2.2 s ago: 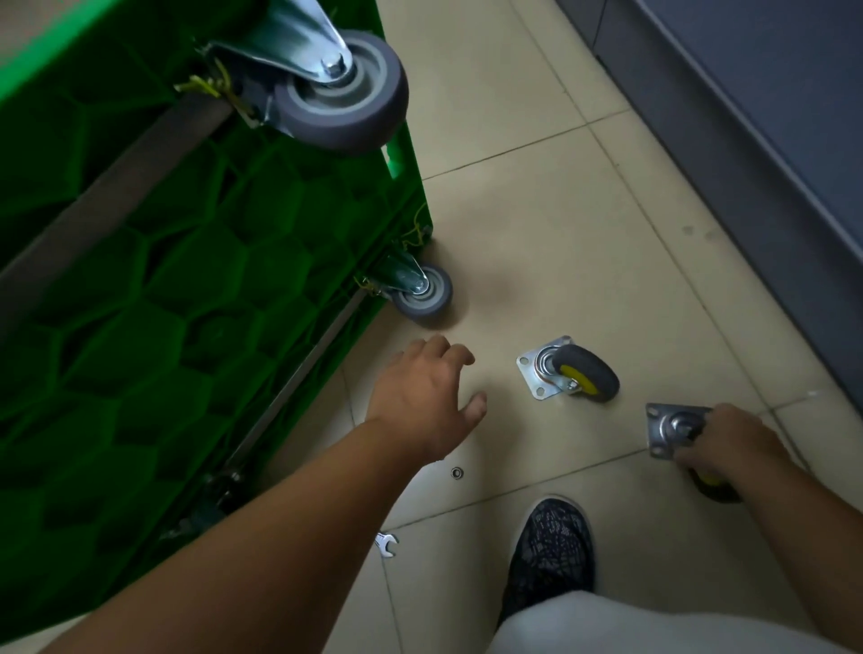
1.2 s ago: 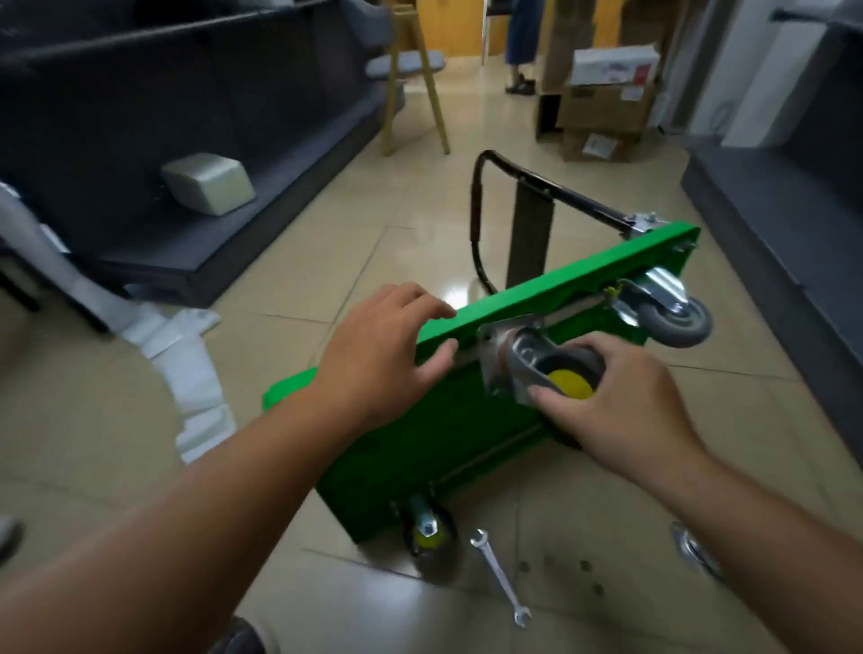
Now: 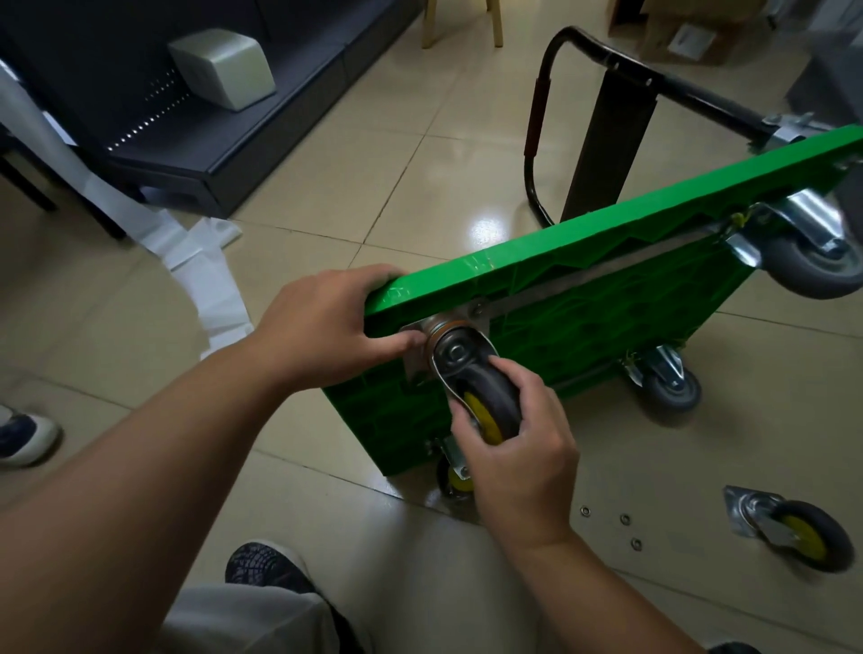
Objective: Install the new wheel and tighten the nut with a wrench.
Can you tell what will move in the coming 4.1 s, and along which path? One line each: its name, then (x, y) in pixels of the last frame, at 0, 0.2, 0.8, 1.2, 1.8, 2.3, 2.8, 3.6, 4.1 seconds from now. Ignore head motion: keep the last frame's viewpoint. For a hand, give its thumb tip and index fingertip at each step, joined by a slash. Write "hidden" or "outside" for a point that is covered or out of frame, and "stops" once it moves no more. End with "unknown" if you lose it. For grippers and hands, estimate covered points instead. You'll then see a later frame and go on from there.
green platform cart: (566, 310) (564, 308) (562, 312) (575, 306) (549, 280) (467, 241) (468, 241) (468, 246) (475, 249)
black caster wheel with yellow hub: (472, 378) (468, 376) (453, 365) (458, 380) (465, 378) (479, 344) (483, 316) (550, 315) (547, 318)
left hand: (425, 331)/(416, 277) (416, 331)/(413, 276) (417, 311)/(406, 277) (416, 310)/(407, 275) (414, 317)/(391, 286) (418, 304)/(383, 288) (455, 291)/(460, 271) (517, 273)/(492, 264) (503, 276)/(518, 189)
right hand: (455, 406)/(493, 364) (453, 404)/(485, 361) (435, 389)/(464, 351) (507, 327)/(540, 310) (488, 300)/(511, 264) (465, 265)/(474, 226) (454, 344)/(476, 269) (647, 360)/(637, 367) (566, 534)/(572, 513)

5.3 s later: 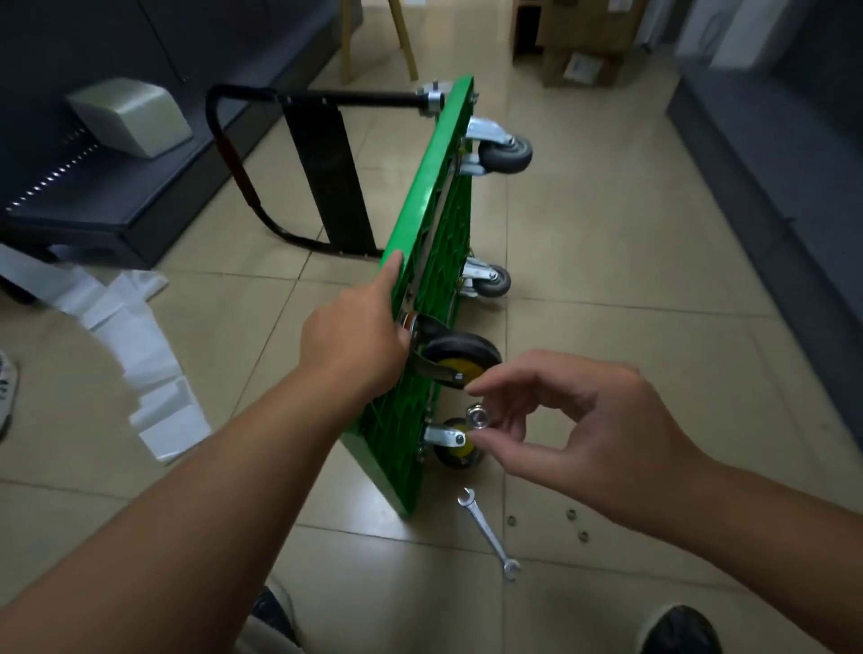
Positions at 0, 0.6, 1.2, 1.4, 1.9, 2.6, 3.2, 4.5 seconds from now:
green platform cart: (425, 270) (422, 298) (420, 318) (419, 323) (416, 325) (409, 324) (410, 319) (413, 317)
black caster wheel with yellow hub: (453, 353) (438, 386) (451, 389) (451, 387) (444, 383) (444, 384) (452, 388) (461, 384)
small steel hex nut: (477, 415) (499, 391) (433, 416) (412, 412) (399, 407) stops
left hand: (402, 318)/(396, 236) (405, 370)/(381, 275) (419, 377)/(413, 310) (413, 377)/(407, 305) (412, 375)/(406, 299) (412, 375)/(404, 298) (414, 373)/(403, 297) (421, 367)/(405, 292)
right hand: (476, 430)/(472, 388) (517, 389)/(456, 401) (428, 434)/(433, 412) (409, 428)/(411, 402) (399, 416)/(401, 401) (397, 415)/(397, 406) (397, 421)/(394, 408) (395, 431)/(404, 397)

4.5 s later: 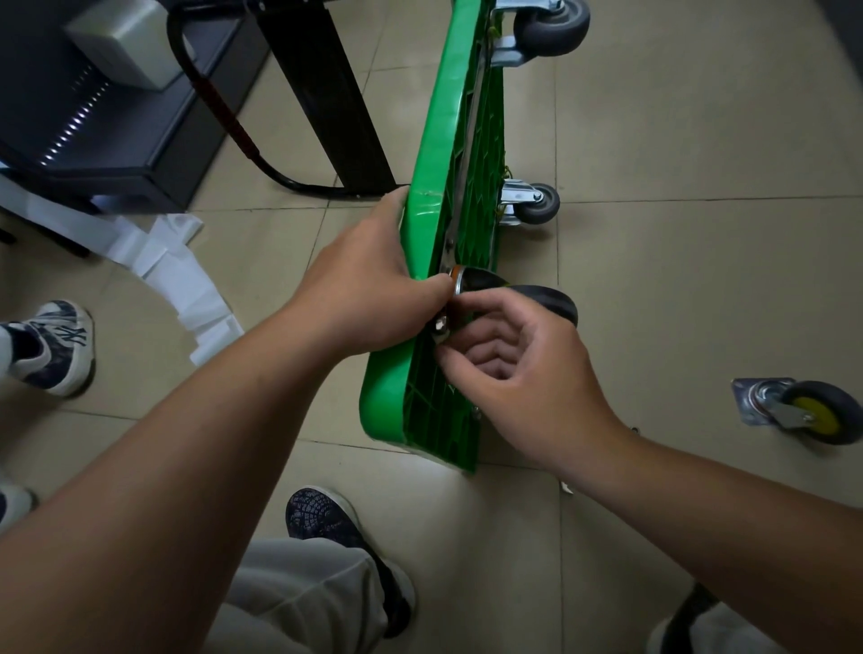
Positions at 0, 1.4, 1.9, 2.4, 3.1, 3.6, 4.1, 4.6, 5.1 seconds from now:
green platform cart: (449, 216) (455, 212) (455, 213) (454, 223) (471, 204) (472, 190) (474, 204) stops
black caster wheel with yellow hub: (512, 294) (520, 306) (522, 293) (523, 289) (538, 298) stops
silver open-end wrench: (566, 488) (566, 488) (566, 488) (523, 414) hidden hidden (545, 297) (541, 366) (630, 355)
small steel hex nut: (441, 325) (448, 319) hidden hidden hidden hidden (451, 321) (463, 310) (461, 310)
left hand: (462, 276)/(438, 188) (466, 270)/(433, 178) (477, 257)/(447, 180) (471, 251)/(444, 179) (492, 258)/(453, 187) (478, 250)/(436, 198) (482, 243)/(456, 192) stops
right hand: (437, 353)/(445, 313) (527, 355)/(518, 374) (548, 474)/(562, 446) (551, 478)/(557, 476) (667, 507)/(662, 490) (527, 378)/(507, 403) (479, 377)/(467, 373) (472, 391)/(476, 432) (509, 416)/(504, 416)

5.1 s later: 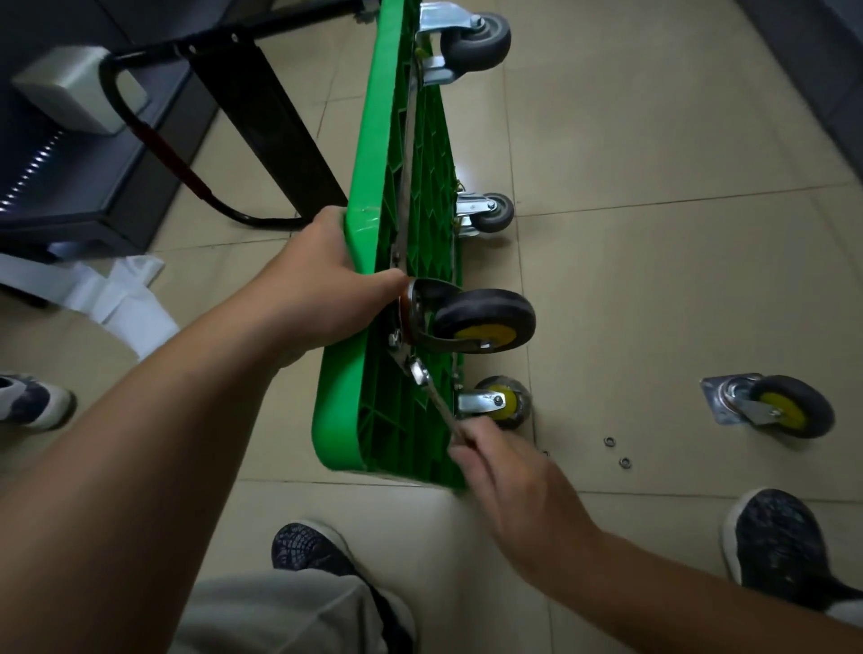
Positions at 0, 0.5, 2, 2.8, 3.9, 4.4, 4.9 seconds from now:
silver open-end wrench: (450, 421) (432, 383) (430, 375) (399, 425) (422, 378) (409, 396) (419, 406)
right hand: (448, 452)/(450, 449) (417, 390)/(416, 378) (426, 386)/(428, 379) (378, 420)/(382, 496) (414, 391)/(412, 386) (398, 412)/(408, 440) (414, 412)/(423, 468)

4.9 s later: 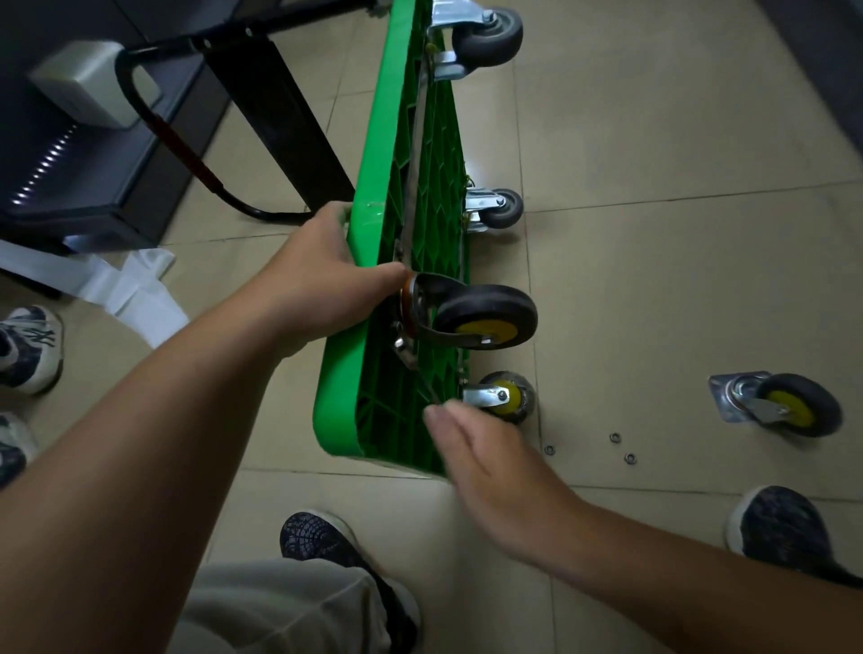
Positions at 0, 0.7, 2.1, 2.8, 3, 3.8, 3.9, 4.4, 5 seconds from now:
silver open-end wrench: (430, 396) (444, 369) (440, 373) (420, 379) (410, 390) (439, 380) (445, 369) (421, 369) (398, 374)
right hand: (426, 402)/(434, 457) (450, 369)/(447, 377) (440, 380)/(441, 397) (411, 391)/(417, 412) (390, 400)/(407, 454) (451, 386)/(444, 381) (453, 376)/(446, 371) (422, 379)/(417, 375) (390, 386)/(400, 452)

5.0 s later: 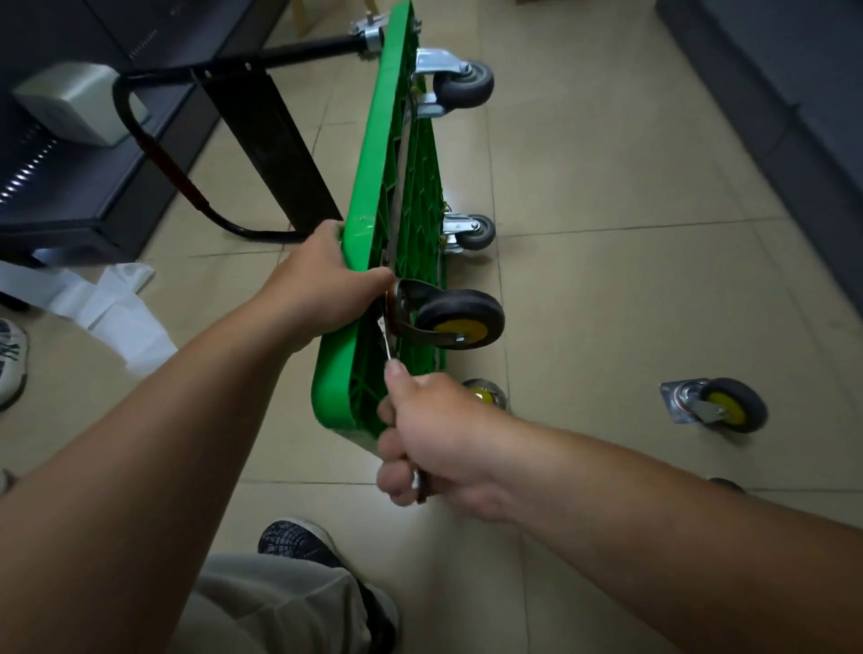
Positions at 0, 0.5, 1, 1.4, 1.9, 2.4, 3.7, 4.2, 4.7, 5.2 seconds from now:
silver open-end wrench: (391, 359) (427, 376) (414, 360) (399, 366) (386, 356) (417, 365) (427, 387) (404, 355) (396, 365) (395, 355)
left hand: (393, 271)/(365, 232) (392, 271)/(360, 229) (392, 270)/(362, 233) (384, 268)/(357, 232) (383, 268)/(356, 228) (382, 265)/(354, 227) (394, 257)/(367, 235) (386, 255)/(364, 236) stops
right hand: (385, 368)/(392, 425) (434, 382)/(430, 397) (416, 368)/(414, 374) (397, 372)/(387, 392) (376, 366)/(386, 428) (429, 378)/(420, 380) (439, 410)/(420, 406) (429, 388)/(418, 337) (403, 388)/(392, 338) (417, 384)/(398, 327)

